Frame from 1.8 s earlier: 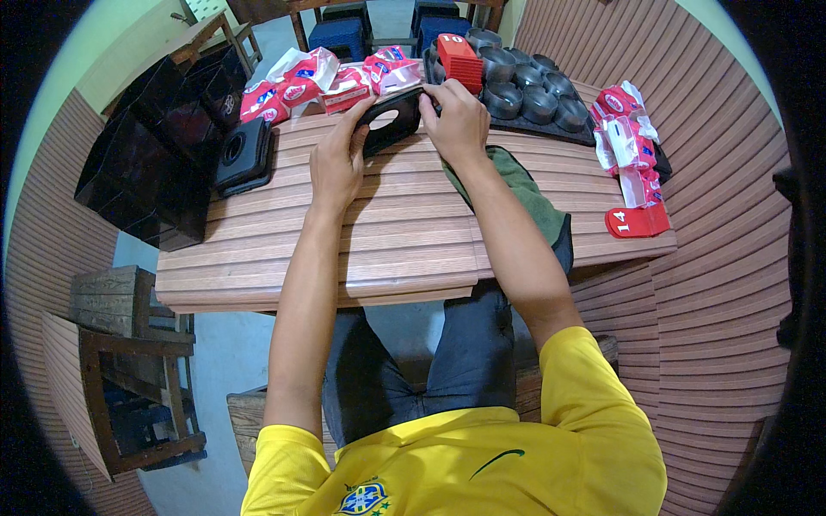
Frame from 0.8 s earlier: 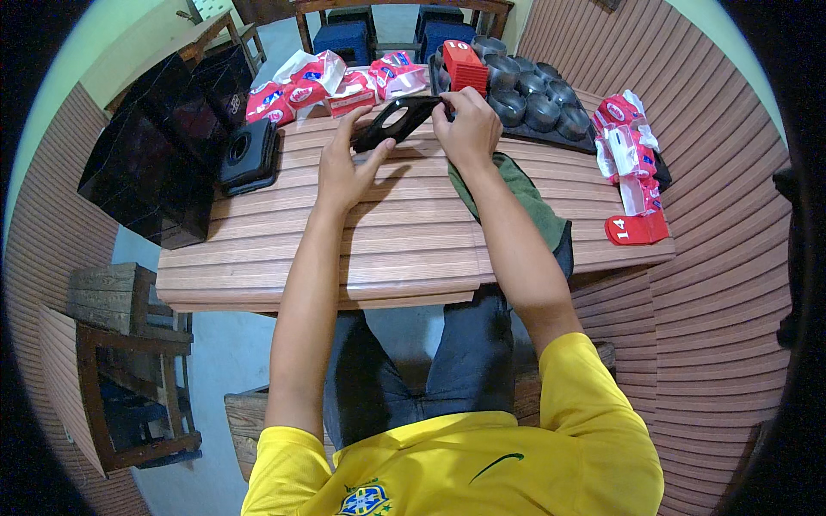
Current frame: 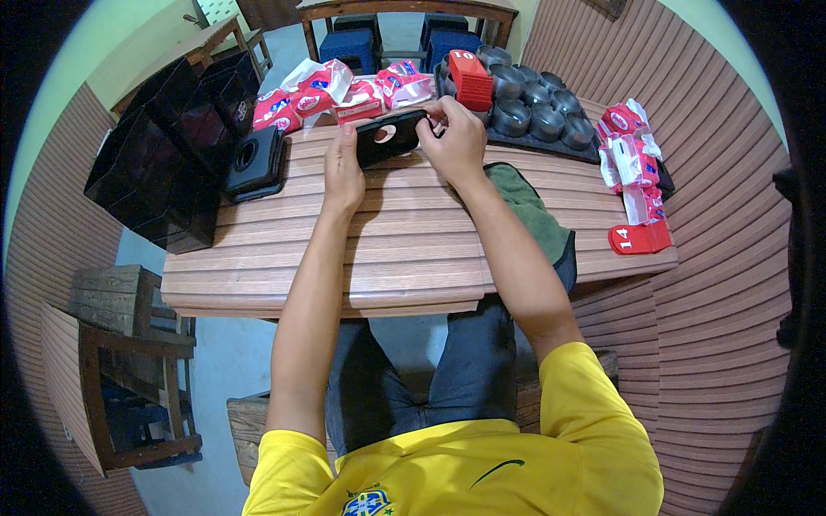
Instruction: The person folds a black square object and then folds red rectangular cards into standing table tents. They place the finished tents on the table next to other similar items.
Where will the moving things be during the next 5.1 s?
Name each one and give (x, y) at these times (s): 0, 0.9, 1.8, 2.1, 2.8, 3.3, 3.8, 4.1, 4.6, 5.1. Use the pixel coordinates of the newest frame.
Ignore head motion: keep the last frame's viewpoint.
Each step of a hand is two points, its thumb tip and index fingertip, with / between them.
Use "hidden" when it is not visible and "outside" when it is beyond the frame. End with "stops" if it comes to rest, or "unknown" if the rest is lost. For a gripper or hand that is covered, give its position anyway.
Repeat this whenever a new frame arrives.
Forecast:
black square lid with round hole: (388, 137) (383, 129) (253, 145) (257, 153) (250, 154) stops
red table number sign 10: (469, 63) (469, 63) (469, 63) (469, 63) (476, 62) (473, 57) (420, 72) (401, 142) (391, 149) (401, 149)
left hand: (345, 125)/(370, 122) (319, 130)/(351, 125) (239, 174)/(254, 139) (236, 178)/(249, 147) (469, 104)/(448, 84) (465, 82)/(458, 72) (378, 73)/(388, 72) (363, 117)/(369, 128) (379, 161)/(348, 115) (398, 180)/(374, 146)
right hand: (423, 119)/(431, 113) (424, 126)/(432, 124) (411, 156)/(412, 148) (411, 158)/(412, 148) (495, 105)/(498, 100) (493, 105)/(497, 101) (476, 101)/(477, 98) (442, 117)/(442, 111) (433, 143)/(438, 133) (431, 145)/(431, 134)

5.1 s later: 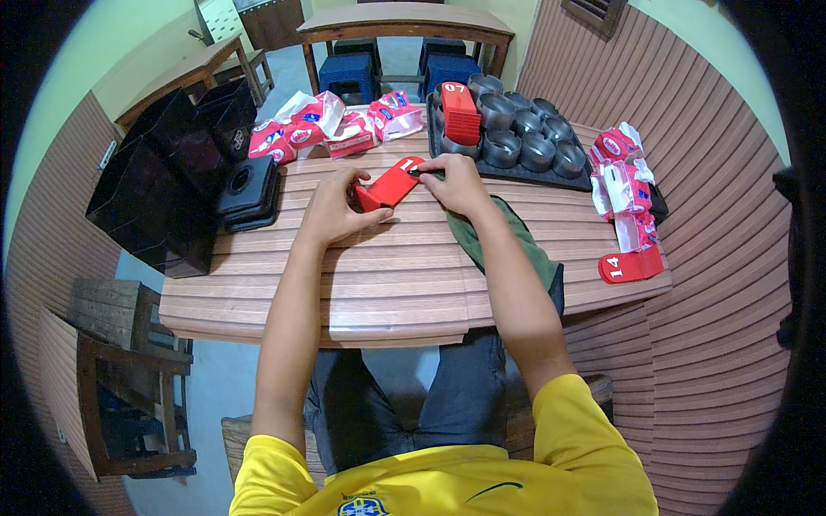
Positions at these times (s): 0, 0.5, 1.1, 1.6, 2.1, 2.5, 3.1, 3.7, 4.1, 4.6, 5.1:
left hand: (388, 214)/(365, 180) (383, 212)/(364, 174) (373, 197)/(355, 153) (373, 198)/(357, 156) (374, 201)/(361, 162) unknown
right hand: (422, 178)/(422, 166) (405, 207)/(391, 190) (385, 207)/(385, 183) (381, 210)/(381, 183) (381, 209)/(379, 178) (400, 206)/(395, 173) (388, 211)/(390, 180) (376, 217)/(384, 183) (402, 206)/(408, 170) (420, 197)/(433, 171) (425, 193)/(429, 161)

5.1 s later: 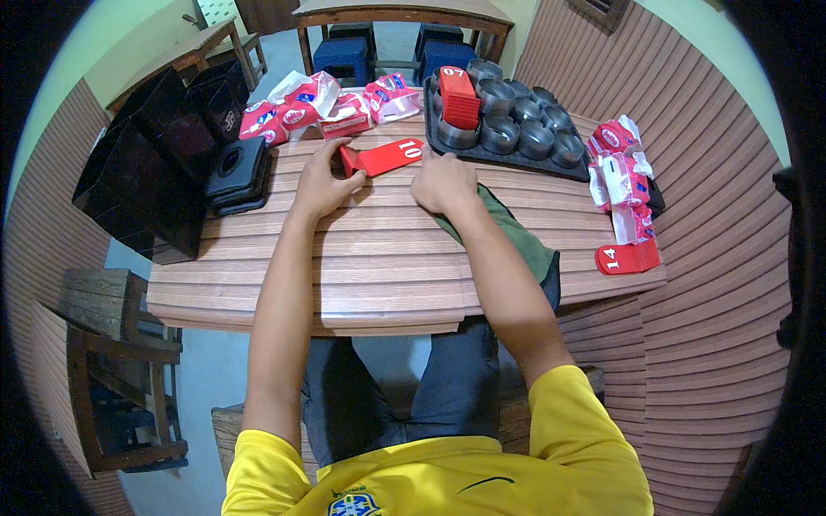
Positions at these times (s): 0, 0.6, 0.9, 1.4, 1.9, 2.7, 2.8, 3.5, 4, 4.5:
red table number sign 10: (381, 159) (384, 160) (383, 165) (388, 159) (375, 167) stops
left hand: (363, 175)/(347, 141) (360, 173)/(350, 142) (366, 189)/(351, 144) (374, 190)/(351, 135) (383, 189)/(356, 136) (385, 196)/(363, 136) stops
right hand: (420, 177)/(425, 145) (416, 180)/(418, 156) (395, 190)/(383, 157) (379, 186)/(363, 161) (379, 170)/(373, 146) (382, 173)/(369, 165) (383, 173)/(372, 166) (387, 176)/(377, 170) stops

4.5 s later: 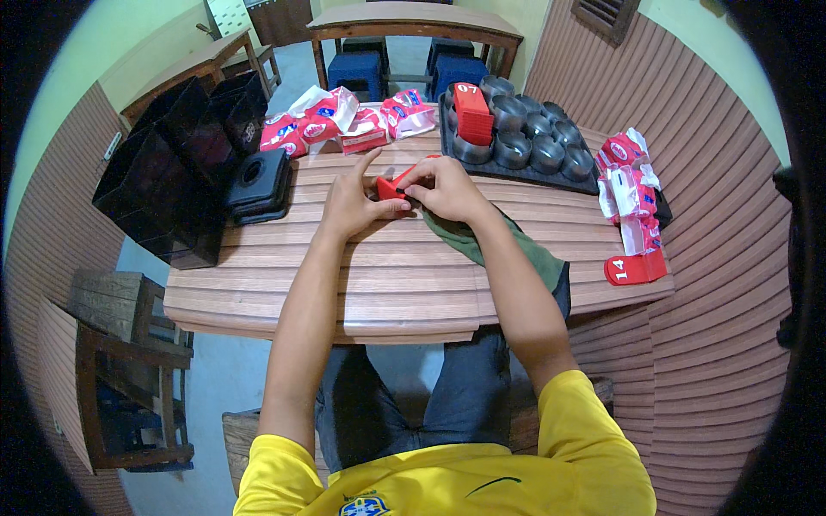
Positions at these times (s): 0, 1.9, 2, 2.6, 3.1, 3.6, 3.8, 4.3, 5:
red table number sign 10: (392, 187) (377, 197) stops
left hand: (403, 209)/(381, 150) (404, 212)/(388, 170) (403, 212)/(388, 169) (399, 207)/(389, 168) (401, 208)/(395, 170) (403, 208)/(395, 169) (405, 210)/(395, 170) (403, 210)/(393, 169) (385, 165)/(373, 161)
right hand: (407, 191)/(397, 185) (409, 187)/(411, 179) (408, 187)/(410, 179) (402, 192)/(401, 185) (400, 186)/(398, 179) (404, 201)/(404, 195) (404, 200)/(405, 194) (403, 196)/(402, 191) (418, 162)/(417, 154)

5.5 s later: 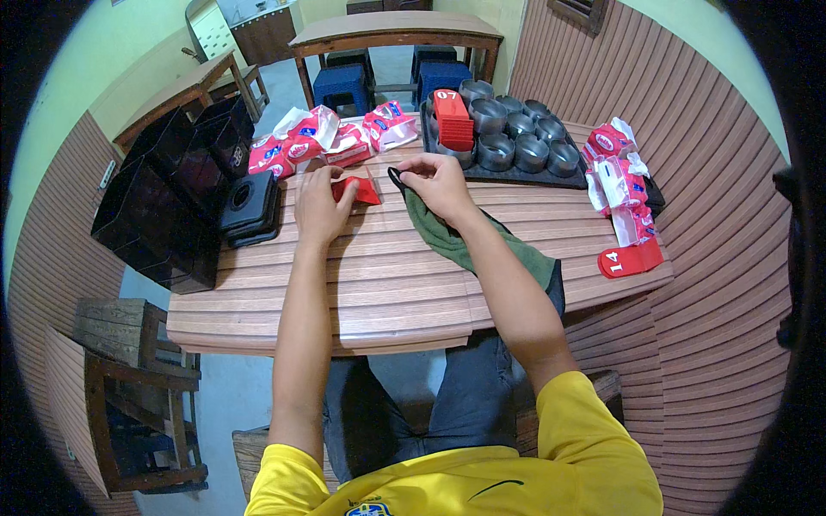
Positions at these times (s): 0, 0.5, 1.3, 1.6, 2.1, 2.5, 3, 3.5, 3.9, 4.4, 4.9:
red table number sign 10: (348, 191) (376, 200) (401, 221) (402, 221) (393, 206) stops
left hand: (354, 190)/(334, 172) (396, 228)/(362, 164) (391, 262)/(374, 165) (396, 263)/(382, 165) (395, 253)/(379, 163) (397, 255)/(384, 178) stops
right hand: (400, 178)/(397, 170) (410, 165)/(406, 158) (408, 174)/(402, 168) (413, 182)/(408, 178) (408, 187)/(407, 179) (408, 209)/(403, 202) (404, 211)/(397, 204) (401, 211)/(391, 203) (396, 209)/(384, 200) (392, 191)/(386, 184) (392, 201)/(387, 190)

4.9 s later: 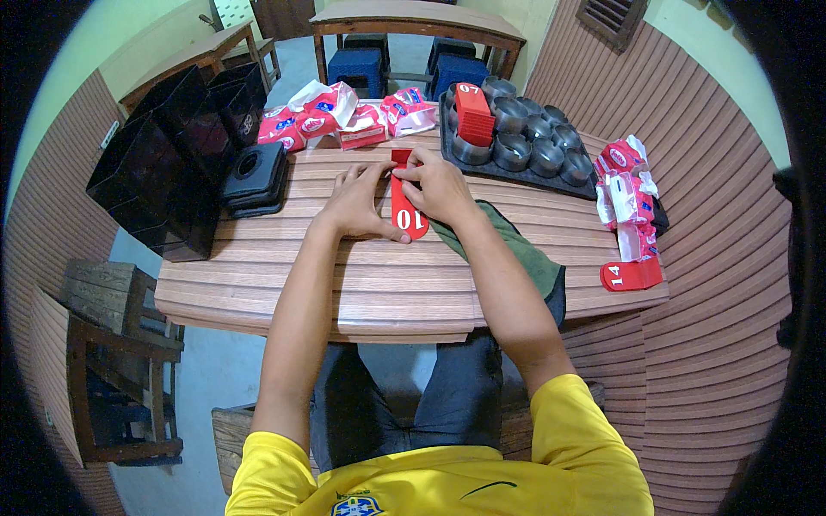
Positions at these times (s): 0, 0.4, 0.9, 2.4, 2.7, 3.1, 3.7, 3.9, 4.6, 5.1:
green cloth with black trim: (515, 248) (515, 248) (518, 251) (489, 251) stops
right hand: (403, 188)/(399, 176) (409, 188)/(397, 177) (412, 202)/(403, 195) (427, 196)/(431, 198) (423, 202)/(432, 202) (421, 194)/(431, 197) (421, 180)/(433, 188) (422, 198)/(435, 202) (419, 207)/(436, 200) (420, 212)/(436, 202)

